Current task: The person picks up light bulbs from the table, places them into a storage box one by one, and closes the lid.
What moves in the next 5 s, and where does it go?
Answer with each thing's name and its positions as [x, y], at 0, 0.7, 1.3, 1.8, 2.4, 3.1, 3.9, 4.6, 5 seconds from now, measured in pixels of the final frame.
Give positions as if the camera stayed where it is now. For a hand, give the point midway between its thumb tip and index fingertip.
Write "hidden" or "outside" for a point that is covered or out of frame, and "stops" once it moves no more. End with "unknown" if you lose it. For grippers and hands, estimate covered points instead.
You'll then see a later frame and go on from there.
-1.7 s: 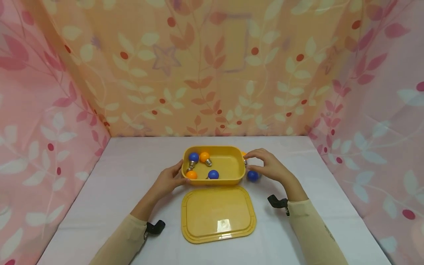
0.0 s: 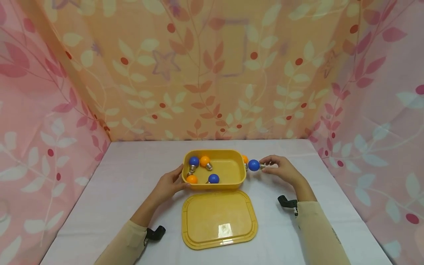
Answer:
blue light bulb: [254, 166] [237, 154] [223, 158] [219, 158] [218, 162] [231, 162] stops
right hand: [260, 167] [242, 154] [227, 157] [222, 157] [221, 161] [227, 153] [246, 156] [244, 163] [243, 164]

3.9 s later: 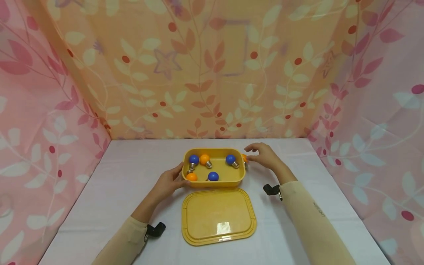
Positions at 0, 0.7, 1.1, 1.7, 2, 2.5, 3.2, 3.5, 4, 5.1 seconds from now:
orange light bulb: [244, 158] [245, 159] [245, 160] [246, 158] [249, 153] [246, 147] [223, 150] [218, 154] [214, 160] [217, 162]
right hand: [245, 154] [243, 162] [242, 162] [243, 161] [248, 155] [244, 149] [222, 154] [218, 157] [214, 163] [219, 158]

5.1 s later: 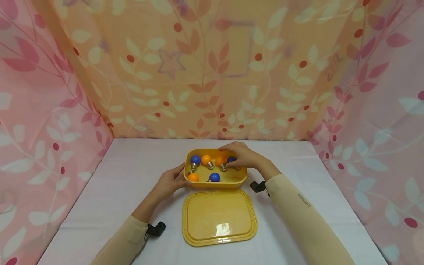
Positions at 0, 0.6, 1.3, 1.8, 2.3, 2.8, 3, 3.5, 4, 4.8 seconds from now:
left hand: [187, 173] [187, 174] [183, 177] [178, 185] [179, 199] [182, 209] [183, 212] [185, 216] [187, 217] [185, 207]
right hand: [222, 159] [234, 164] [244, 170] [249, 177] [255, 186] [255, 198] [255, 201] [253, 207] [250, 209] [253, 203]

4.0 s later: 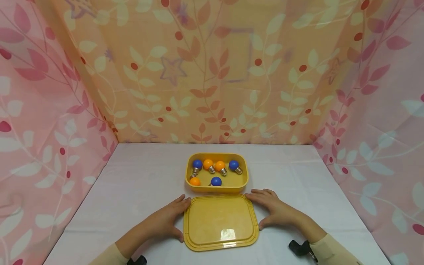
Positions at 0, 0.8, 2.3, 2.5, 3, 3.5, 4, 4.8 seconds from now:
yellow plastic lid: [221, 222] [222, 214] [220, 172] [219, 168] [219, 158] [219, 159] [217, 162] [217, 165]
left hand: [188, 220] [186, 210] [183, 176] [181, 172] [185, 168] [184, 172] stops
right hand: [251, 213] [254, 206] [253, 185] [253, 180] [256, 164] [253, 168] [252, 171] [247, 173]

